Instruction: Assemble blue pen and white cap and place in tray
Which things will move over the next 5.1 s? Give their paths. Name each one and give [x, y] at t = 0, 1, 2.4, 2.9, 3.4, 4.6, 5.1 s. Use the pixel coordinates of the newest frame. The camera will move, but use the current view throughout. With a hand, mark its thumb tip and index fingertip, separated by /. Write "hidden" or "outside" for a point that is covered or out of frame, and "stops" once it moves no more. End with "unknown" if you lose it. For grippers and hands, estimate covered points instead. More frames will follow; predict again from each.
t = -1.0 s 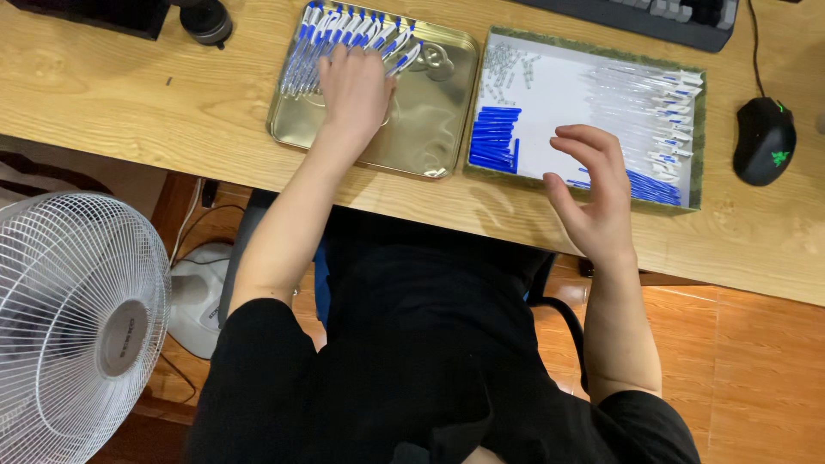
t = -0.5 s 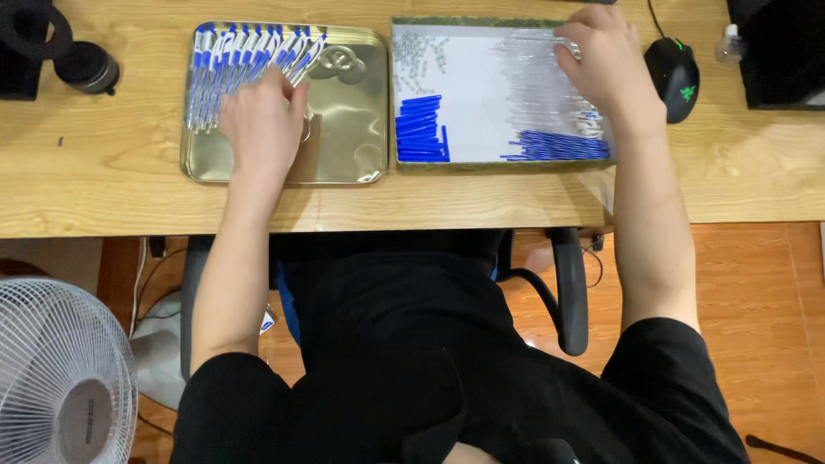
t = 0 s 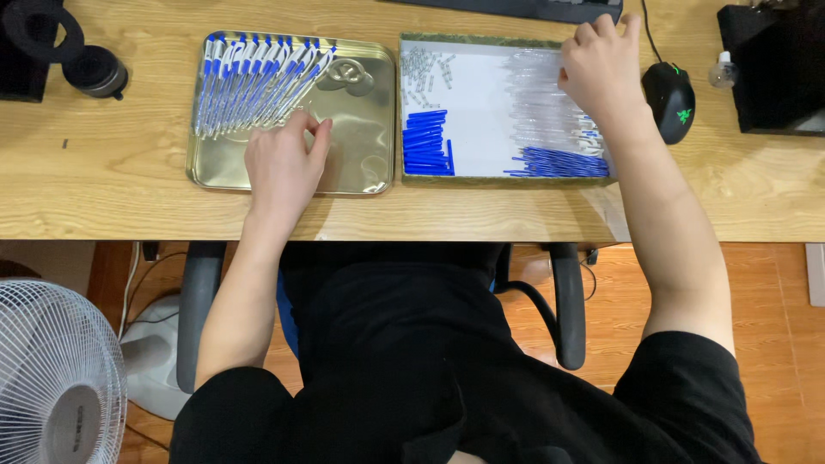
clear pen barrel with white clip: [553, 53] [421, 147] [338, 159] [422, 216] [417, 202] [416, 207] [418, 198]
thin blue ink refill: hidden hidden hidden hidden hidden [559, 138] [528, 156]
left hand: [327, 123]/[315, 140] [401, 169]/[402, 149] [348, 147]/[334, 142] [440, 207]/[436, 190] [429, 199]/[422, 185] [436, 204]/[426, 189] [439, 192]/[427, 178]
right hand: [574, 68]/[581, 57] [447, 144]/[447, 132] [480, 94]/[461, 75] [437, 214]/[440, 202] [436, 201]/[435, 196] [565, 148]/[560, 143] [528, 157]/[521, 153]

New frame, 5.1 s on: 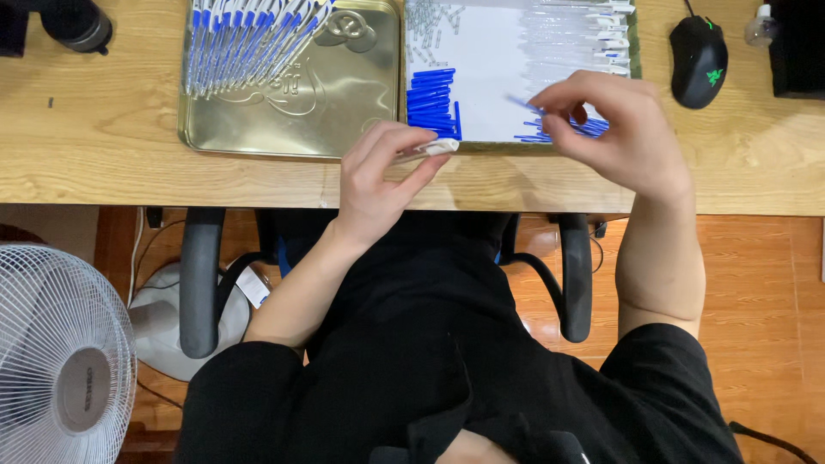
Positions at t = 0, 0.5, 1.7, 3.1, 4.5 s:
clear pen barrel with white clip: [418, 152] [419, 151] [393, 153] [406, 151] [410, 160]
thin blue ink refill: [544, 113] [488, 146] hidden hidden hidden
blue plastic pen plunger: hidden hidden [471, 107] [468, 135] [441, 150]
left hand: [444, 153]/[431, 137] [442, 150]/[431, 137] [419, 146]/[406, 130] [421, 150]/[408, 139] [425, 163]/[417, 144]
right hand: [543, 115]/[537, 110] [502, 147]/[488, 144] [478, 122]/[467, 104] [468, 134]/[477, 120] [464, 165]/[449, 134]

